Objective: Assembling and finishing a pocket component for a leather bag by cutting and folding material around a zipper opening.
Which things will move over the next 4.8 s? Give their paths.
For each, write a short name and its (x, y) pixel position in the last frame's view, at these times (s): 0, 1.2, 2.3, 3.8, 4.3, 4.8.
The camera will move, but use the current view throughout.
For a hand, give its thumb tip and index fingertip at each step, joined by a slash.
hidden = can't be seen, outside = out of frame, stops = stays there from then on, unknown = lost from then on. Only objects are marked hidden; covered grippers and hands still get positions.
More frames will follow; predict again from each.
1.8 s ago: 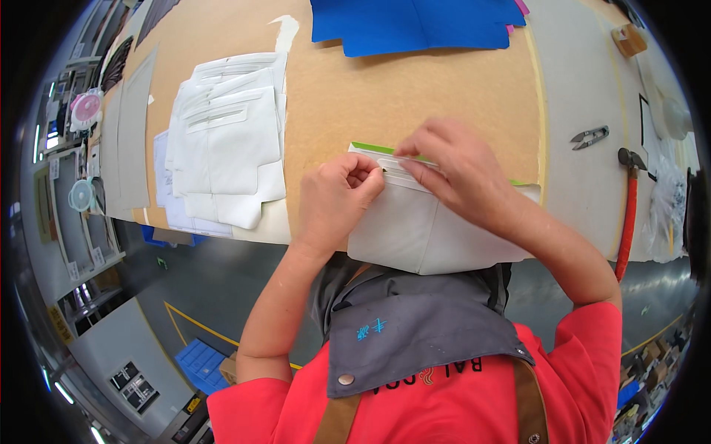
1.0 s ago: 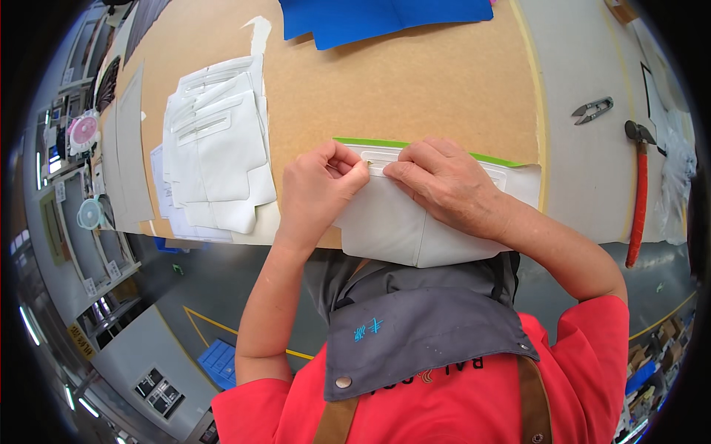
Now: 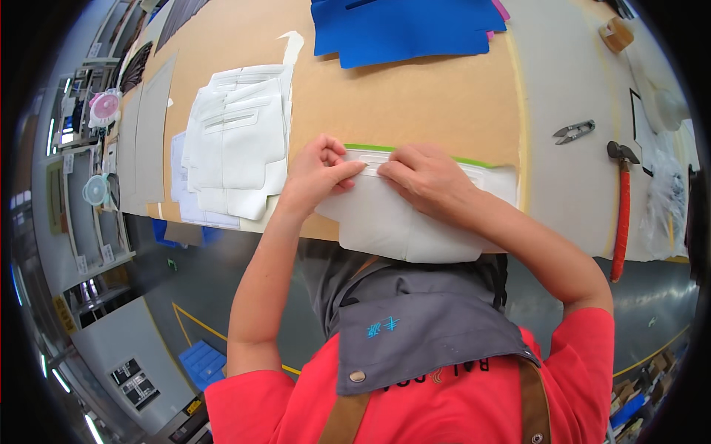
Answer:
white bag panel with green folded edge and zipper slot: (413, 209) (414, 194) (411, 192) (418, 192) stops
left hand: (362, 161)/(343, 156) (451, 164)/(446, 152) (448, 166)/(446, 160) (442, 187)/(444, 173) stops
right hand: (395, 178)/(387, 172) (465, 148)/(469, 141) (465, 161)/(468, 154) (480, 150)/(487, 152) (481, 147)/(487, 148) (478, 143)/(489, 141)

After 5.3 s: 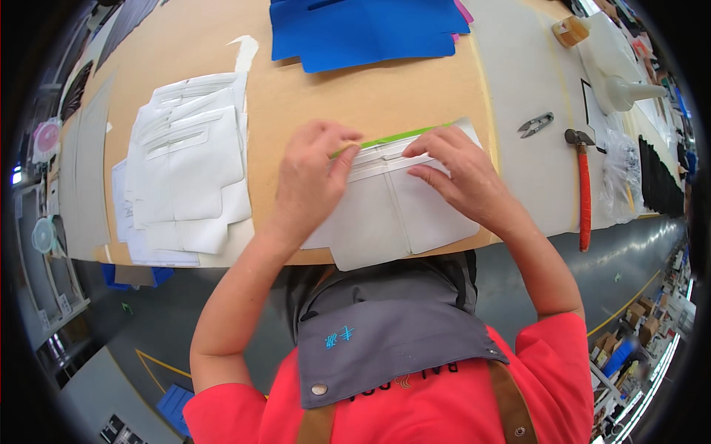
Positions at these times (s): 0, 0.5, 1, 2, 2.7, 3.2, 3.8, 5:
white bag panel with green folded edge and zipper slot: (391, 198) (389, 199) (385, 198) (379, 209) stops
left hand: (362, 157)/(357, 143) (348, 151)/(336, 148) (347, 135)/(337, 134) (329, 166)/(322, 160) (326, 163)/(316, 158) (327, 164)/(315, 161) (326, 164)/(308, 158) (322, 200)/(341, 172)
right hand: (416, 168)/(418, 155) (392, 183)/(386, 164) (383, 181)/(385, 165) (361, 174)/(365, 164) (361, 178)/(347, 167) (363, 185)/(348, 167) (360, 183)/(346, 165) (390, 192)/(362, 175)

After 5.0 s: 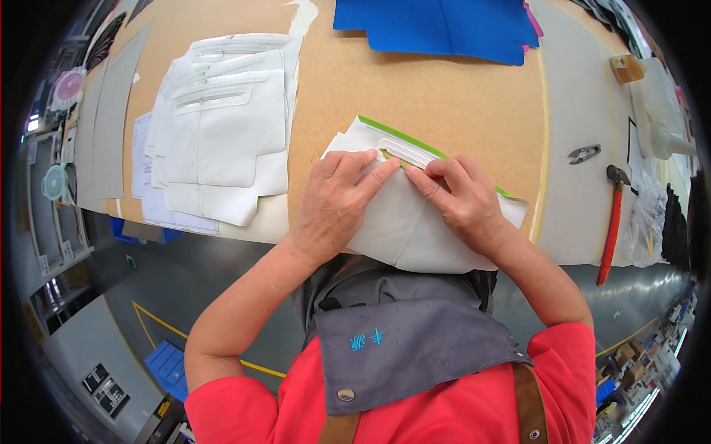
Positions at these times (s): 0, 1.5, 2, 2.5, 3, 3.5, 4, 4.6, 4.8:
white bag panel with green folded edge and zipper slot: (418, 206) (415, 210) (417, 211) (416, 213) (416, 213) (416, 214) (415, 216) (412, 218) (422, 222)
left hand: (364, 185)/(391, 160) (381, 203)/(405, 173) (380, 204)/(407, 176) (384, 214)/(412, 186) (392, 220)/(421, 189) (394, 221)/(424, 192) (396, 227)/(426, 197) (390, 225)/(421, 199) (389, 224)/(420, 197)
right hand: (436, 191)/(413, 168) (447, 198)/(449, 186) (445, 198)/(440, 185) (451, 212)/(435, 192) (452, 212)/(441, 192) (452, 218)/(441, 197) (453, 217)/(442, 198) (452, 223)/(461, 209) (466, 215)/(470, 201)

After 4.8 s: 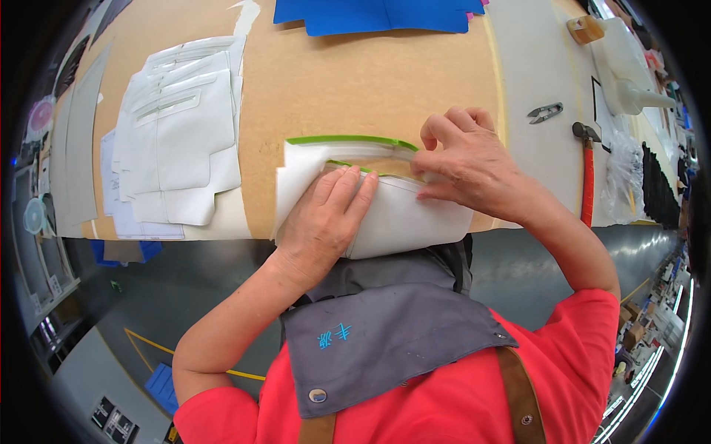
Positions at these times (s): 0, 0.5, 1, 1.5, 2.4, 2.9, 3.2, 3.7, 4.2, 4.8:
white bag panel with green folded edge and zipper slot: (380, 200) (373, 196) (369, 194) (367, 196) (365, 200) (366, 200) (367, 201) (366, 199) (365, 195) (361, 192)
left hand: (346, 206)/(373, 174) (349, 207)/(375, 173) (352, 207)/(376, 173) (348, 208)/(375, 174) (343, 213)/(375, 182) (341, 214)/(377, 182) (340, 213)/(378, 182) (358, 219)/(384, 182) (369, 219)/(391, 181) (382, 223)/(405, 186)
right hand: (425, 187)/(427, 172) (405, 184)/(403, 172) (403, 188)/(412, 180) (410, 188)/(401, 174) (416, 206)/(395, 182) (418, 203)/(394, 182) (424, 205)/(400, 185) (423, 204)/(401, 184) (433, 203)/(416, 187) (433, 202)/(424, 190)

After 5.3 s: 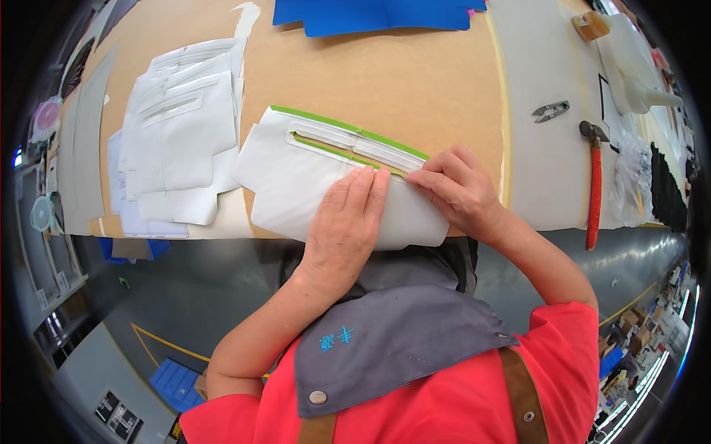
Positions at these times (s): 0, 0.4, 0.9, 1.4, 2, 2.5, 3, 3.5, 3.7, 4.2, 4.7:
white bag panel with green folded edge and zipper slot: (344, 183) (345, 182) (342, 183) (343, 186) (342, 184) (345, 181) (344, 163) (342, 160) (341, 159) (343, 159) (360, 165)
left hand: (364, 209)/(388, 169) (370, 213)/(396, 174) (375, 217)/(399, 179) (373, 219)/(395, 183) (371, 220)/(395, 182) (369, 216)/(392, 174) (348, 205)/(385, 182) (322, 173)/(334, 153) (325, 176)/(337, 156) (327, 178)/(341, 157) (339, 159)/(361, 146)
right hand: (427, 191)/(416, 176) (432, 190)/(418, 173) (436, 196)/(418, 181) (445, 217)/(421, 190) (442, 211)/(416, 189) (432, 205)/(412, 185) (436, 174)/(426, 160) (380, 147)/(373, 141) (378, 146)/(381, 141) (377, 143)/(393, 133) (376, 112)/(390, 102)

